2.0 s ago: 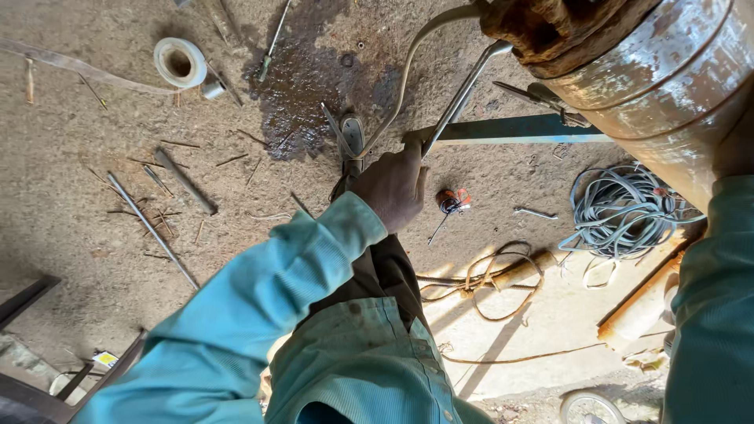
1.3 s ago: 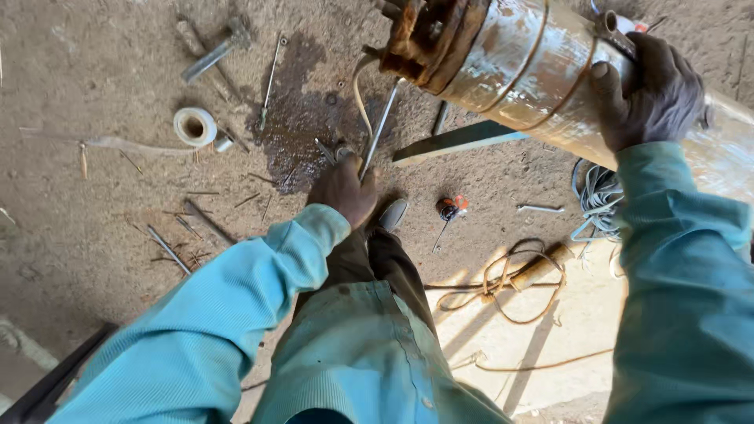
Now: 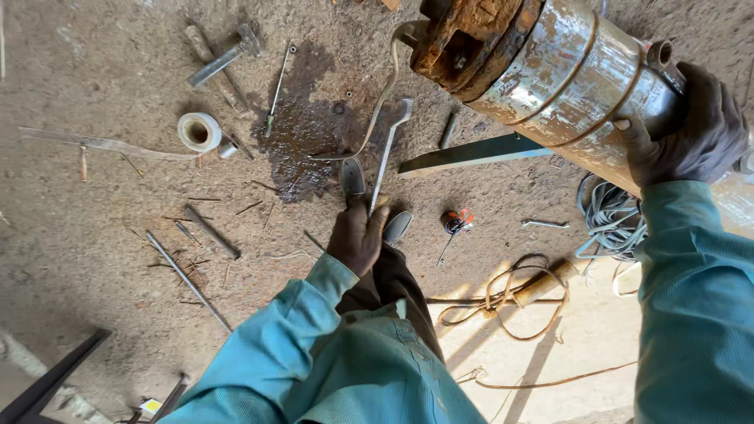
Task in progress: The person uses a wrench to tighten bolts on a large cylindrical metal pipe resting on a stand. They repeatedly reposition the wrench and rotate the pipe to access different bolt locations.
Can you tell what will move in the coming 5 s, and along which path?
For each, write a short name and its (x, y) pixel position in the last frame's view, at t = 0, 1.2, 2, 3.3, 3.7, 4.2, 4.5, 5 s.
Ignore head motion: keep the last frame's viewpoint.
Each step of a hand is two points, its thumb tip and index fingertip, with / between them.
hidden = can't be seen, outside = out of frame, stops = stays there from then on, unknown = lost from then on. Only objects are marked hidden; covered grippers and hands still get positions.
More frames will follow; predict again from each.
silver offset ring wrench: (385, 159) (423, 100) (423, 108) (403, 127) (414, 137) (406, 127) (411, 127) (400, 134)
large metal cylinder pipe with rusty end: (624, 106) (664, 107) (648, 119) (638, 129) (635, 132) (633, 132) (628, 124) (632, 137)
left hand: (386, 201)/(385, 197) (407, 150)/(399, 147) (401, 146)/(401, 126) (395, 155)/(397, 147) (395, 200)/(381, 186) (399, 158)/(391, 151) (398, 189)/(390, 191) (394, 166)/(387, 158)
right hand: (630, 132)/(682, 86) (629, 120)/(685, 86) (639, 118)/(674, 88) (620, 128)/(660, 102) (619, 128)/(658, 103) (612, 119)/(654, 93) (616, 120)/(654, 98) (609, 118)/(650, 95)

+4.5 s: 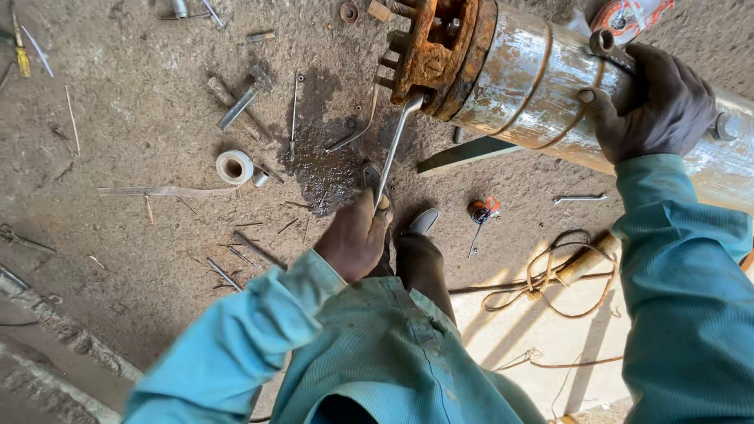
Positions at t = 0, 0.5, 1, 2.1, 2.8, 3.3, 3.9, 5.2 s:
large metal cylinder pipe with rusty end: (607, 106) (609, 120) (605, 106) (606, 112) (618, 124) (610, 115) stops
left hand: (390, 210)/(385, 211) (388, 186)/(382, 179) (390, 203)/(381, 211) (391, 176)/(387, 178) (390, 217)/(383, 219) (390, 175)/(385, 181) (386, 204)/(382, 208) (385, 193)/(373, 196)
right hand: (590, 107)/(630, 75) (580, 106)/(622, 75) (584, 105)/(629, 71) (571, 96)/(613, 58) (567, 112)/(611, 73) (575, 104)/(607, 64) (577, 104)/(618, 73) (574, 99)/(618, 61)

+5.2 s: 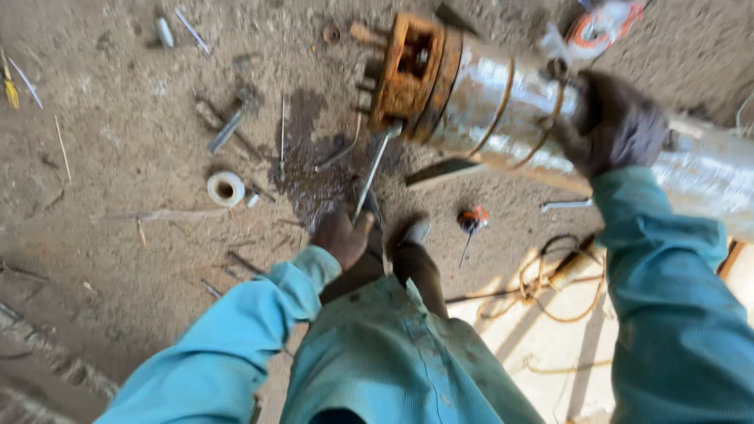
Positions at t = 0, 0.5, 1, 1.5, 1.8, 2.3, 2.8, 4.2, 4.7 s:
silver offset ring wrench: (372, 174) (375, 177) (369, 181) (367, 183) (361, 185) (369, 200) (377, 179) (356, 177) (372, 205)
large metal cylinder pipe with rusty end: (583, 132) (583, 148) (573, 143) (585, 143) (612, 159) (609, 141) (600, 138) (609, 148) (644, 150)
left hand: (371, 216)/(360, 219) (372, 189)/(368, 195) (368, 236)/(364, 233) (364, 236)/(356, 241) (355, 233)/(345, 234) (368, 232)/(357, 231) (377, 208)/(369, 211) (365, 222)/(344, 231) (375, 225)/(366, 233)
right hand: (548, 122)/(588, 83) (536, 142)/(582, 100) (557, 147)/(598, 104) (542, 139)/(582, 103) (530, 149)/(574, 93) (535, 152)/(573, 85) (559, 142)/(589, 94) (541, 117)/(574, 77) (541, 146)/(599, 86)

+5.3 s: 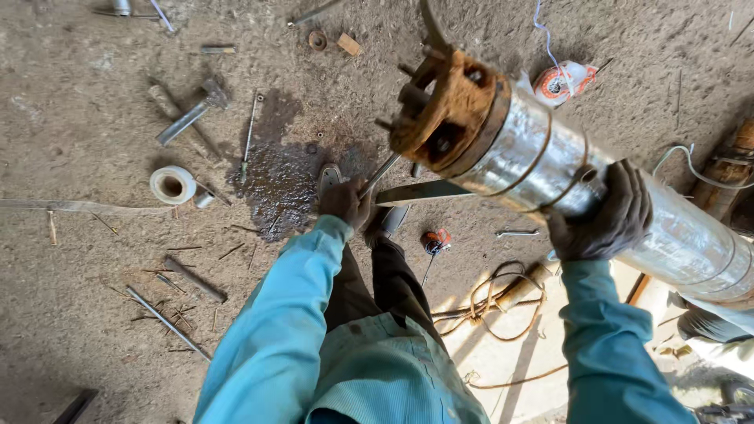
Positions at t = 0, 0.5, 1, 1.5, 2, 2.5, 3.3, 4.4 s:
silver offset ring wrench: (377, 175) (392, 203) (402, 175) (382, 166) (382, 172) (391, 188) (377, 184) (380, 194)
large metal cylinder pipe with rusty end: (601, 194) (589, 210) (575, 198) (587, 184) (574, 193) (573, 198) (576, 184) (568, 192)
left hand: (366, 188)/(359, 192) (375, 253)/(370, 238) (378, 236)/(367, 230) (367, 219)/(357, 215) (366, 198)/(359, 198) (369, 253)/(360, 236) (370, 232)/(366, 225) (373, 239)/(366, 233)
right hand: (537, 205)/(609, 168) (580, 169)/(588, 154) (564, 167)/(579, 151) (559, 162)/(581, 144) (556, 172)/(583, 153) (558, 184)/(586, 161) (549, 178)/(583, 150) (553, 186)/(583, 161)

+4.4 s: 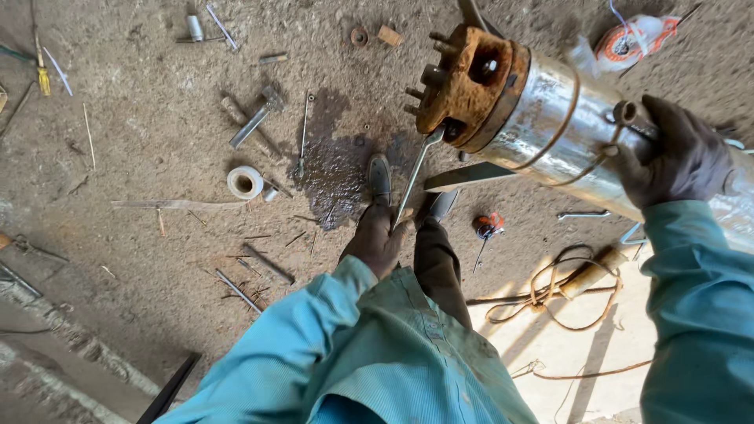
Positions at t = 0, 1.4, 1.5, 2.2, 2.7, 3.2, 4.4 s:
silver offset ring wrench: (413, 177) (405, 173) (401, 168) (413, 190) (402, 189) (385, 209) (395, 208)
large metal cylinder pipe with rusty end: (630, 155) (617, 161) (614, 158) (634, 167) (638, 170) (619, 175) (626, 180)
left hand: (407, 221)/(402, 216) (395, 201)/(396, 199) (393, 197)/(391, 199) (404, 251)/(396, 257) (400, 233)/(389, 238) (389, 217)/(382, 222) (395, 251)/(382, 229)
right hand: (609, 150)/(650, 118) (595, 158)/(639, 121) (589, 159)/(637, 123) (588, 159)/(626, 119) (580, 157)/(625, 111) (551, 185)/(594, 129) (561, 174)/(610, 128)

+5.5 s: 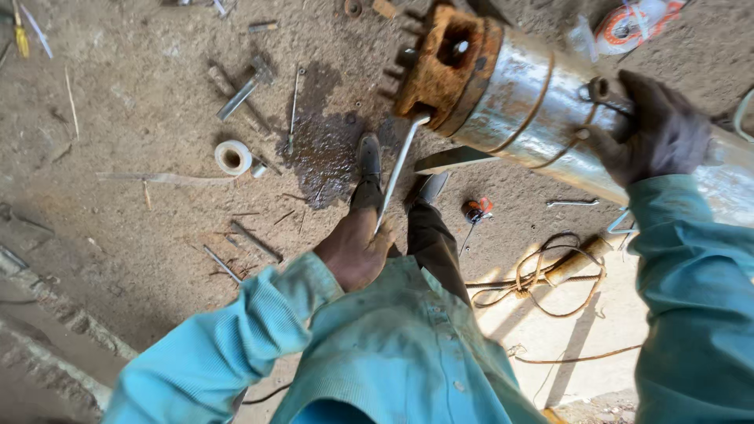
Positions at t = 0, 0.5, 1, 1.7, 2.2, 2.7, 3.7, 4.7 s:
silver offset ring wrench: (397, 168) (375, 197) (387, 173) (376, 180) (374, 179) (380, 186) (388, 170) (378, 189)
large metal cylinder pipe with rusty end: (619, 135) (649, 144) (609, 151) (594, 143) (615, 150) (614, 147) (591, 140) (607, 154)
left hand: (385, 229)/(379, 233) (382, 233)/(371, 233) (383, 195)/(376, 197) (373, 236)/(366, 237) (373, 222)/(367, 215) (383, 220)/(363, 216) (384, 225)/(377, 226) (374, 214)/(362, 211)
right hand: (580, 131)/(622, 87) (551, 142)/(598, 77) (560, 137)/(602, 94) (561, 140)/(604, 97) (557, 138)/(600, 95) (547, 145)/(588, 94) (572, 139)/(609, 98) (545, 151)/(589, 100)

